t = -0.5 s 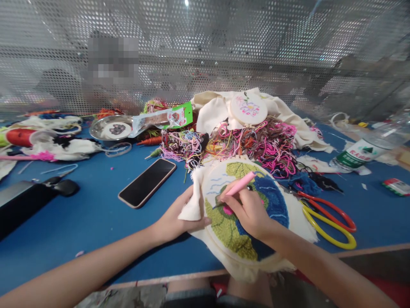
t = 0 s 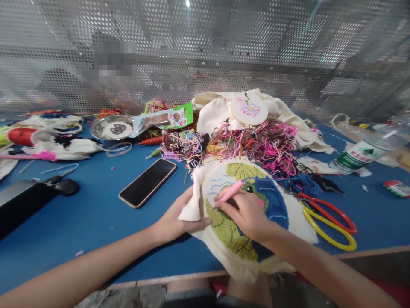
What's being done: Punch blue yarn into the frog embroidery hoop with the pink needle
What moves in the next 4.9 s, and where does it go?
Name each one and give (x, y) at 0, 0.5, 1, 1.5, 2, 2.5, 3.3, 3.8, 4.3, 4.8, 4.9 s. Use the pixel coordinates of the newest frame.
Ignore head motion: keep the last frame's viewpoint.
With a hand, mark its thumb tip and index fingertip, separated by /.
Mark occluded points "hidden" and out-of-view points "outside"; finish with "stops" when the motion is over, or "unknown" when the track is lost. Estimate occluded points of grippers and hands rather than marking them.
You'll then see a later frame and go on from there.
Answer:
pink punch needle: (231, 192) (243, 185) (223, 201) (235, 189) (242, 187) (235, 189) (232, 191) (233, 193) (243, 183) (244, 183) (238, 188)
right hand: (215, 203)/(218, 205) (225, 196)/(224, 200) (211, 209)/(217, 211) (223, 199)/(224, 206) (226, 197)/(225, 203) (221, 201)/(222, 204) (218, 200)/(220, 202) (219, 200)/(222, 203) (227, 192)/(225, 194) (226, 193)/(225, 195) (220, 197)/(221, 200)

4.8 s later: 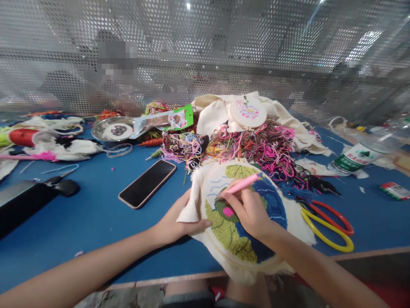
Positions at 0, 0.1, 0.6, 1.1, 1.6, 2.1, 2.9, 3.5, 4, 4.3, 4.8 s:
pink punch needle: (242, 184) (237, 189) (244, 182) (223, 195) (242, 179) (238, 180) (222, 191) (242, 177) (227, 185) (244, 176) (225, 189)
right hand: (224, 194)/(224, 196) (219, 198)/(220, 201) (226, 192)/(224, 192) (213, 199)/(216, 201) (225, 190)/(226, 189) (221, 190)/(222, 189) (213, 196)/(217, 199) (227, 186)/(229, 184) (218, 192)/(221, 195) (230, 184)/(230, 185) (216, 194)/(220, 198)

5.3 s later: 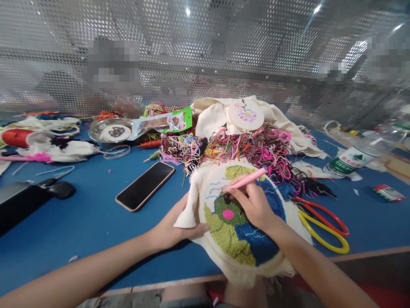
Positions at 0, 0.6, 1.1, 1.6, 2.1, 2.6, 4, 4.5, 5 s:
pink punch needle: (247, 180) (245, 178) (224, 194) (226, 179) (215, 174) (225, 172) (231, 170) (224, 182) (233, 173)
frog embroidery hoop with fabric: (243, 216) (244, 216) (243, 217) (239, 219) (232, 229) (235, 235) stops
left hand: (209, 225)/(205, 183) (210, 225)/(206, 182) (210, 225)/(209, 188) (204, 202)/(208, 190) (202, 191)/(206, 183) (205, 209)/(210, 180) (205, 208)/(206, 181) stops
right hand: (229, 189)/(228, 189) (228, 188)/(227, 189) (216, 197)/(217, 200) (219, 186)/(219, 190) (213, 184)/(216, 185) (220, 182)/(220, 185) (221, 181)/(221, 183) (216, 190)/(217, 191) (220, 184)/(219, 186)

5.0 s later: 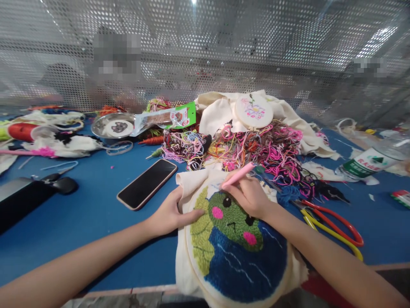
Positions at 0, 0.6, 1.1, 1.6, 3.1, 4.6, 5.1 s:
pink punch needle: (238, 175) (240, 174) (226, 181) (241, 169) (236, 178) (239, 171) (235, 174)
right hand: (224, 186)/(223, 187) (225, 185)/(224, 187) (219, 190)/(219, 192) (226, 181)/(224, 180) (221, 188)/(219, 187) (223, 182)/(221, 179) (220, 184)/(217, 184)

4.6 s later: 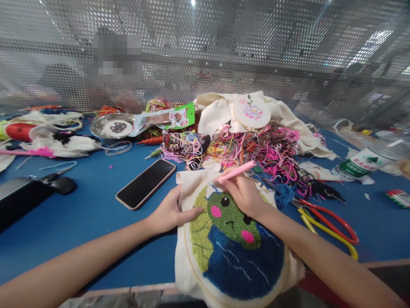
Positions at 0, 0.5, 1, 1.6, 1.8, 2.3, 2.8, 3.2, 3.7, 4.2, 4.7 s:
pink punch needle: (237, 171) (233, 173) (237, 172) (222, 189) (237, 174) (238, 173) (230, 176) (236, 170) (229, 173) (225, 181) (233, 183)
frog embroidery hoop with fabric: (236, 239) (237, 239) (237, 239) (237, 241) (237, 241) (238, 241) (237, 242) (238, 240) (242, 250) (248, 248) (247, 246)
left hand: (203, 208)/(204, 182) (203, 209)/(205, 182) (204, 208)/(205, 182) (203, 210)/(206, 183) (203, 210)/(205, 181) (203, 210)/(204, 182) (204, 210)/(205, 179) (204, 210)/(205, 182) (206, 211)/(211, 197) (209, 227)/(212, 213) (209, 226)/(214, 201)
right hand: (222, 181)/(220, 179) (219, 183)/(216, 183) (222, 181)/(219, 179) (213, 190)/(211, 191) (220, 183)/(217, 183) (223, 181)/(219, 180) (216, 185)/(214, 184) (218, 181)/(219, 179) (213, 187)/(216, 186) (214, 200)/(213, 201) (216, 199)/(217, 201)

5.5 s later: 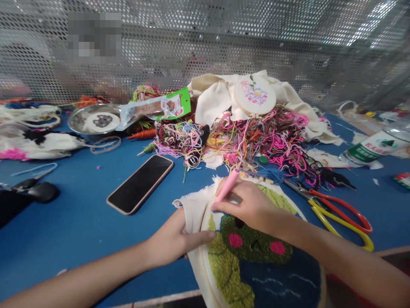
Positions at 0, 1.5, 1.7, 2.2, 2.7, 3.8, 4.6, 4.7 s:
pink punch needle: (227, 187) (252, 192) (257, 191) (231, 208) (262, 194) (266, 196) (247, 204) (259, 196)
frog embroidery hoop with fabric: (262, 252) (263, 257) (262, 256) (263, 259) (263, 257) (263, 258) stops
right hand: (210, 207)/(217, 206) (233, 203)/(228, 208) (237, 205)/(233, 207) (220, 215)/(220, 217) (242, 203)/(237, 207) (244, 206)/(239, 208) (231, 212)/(230, 214) (239, 207)/(236, 211)

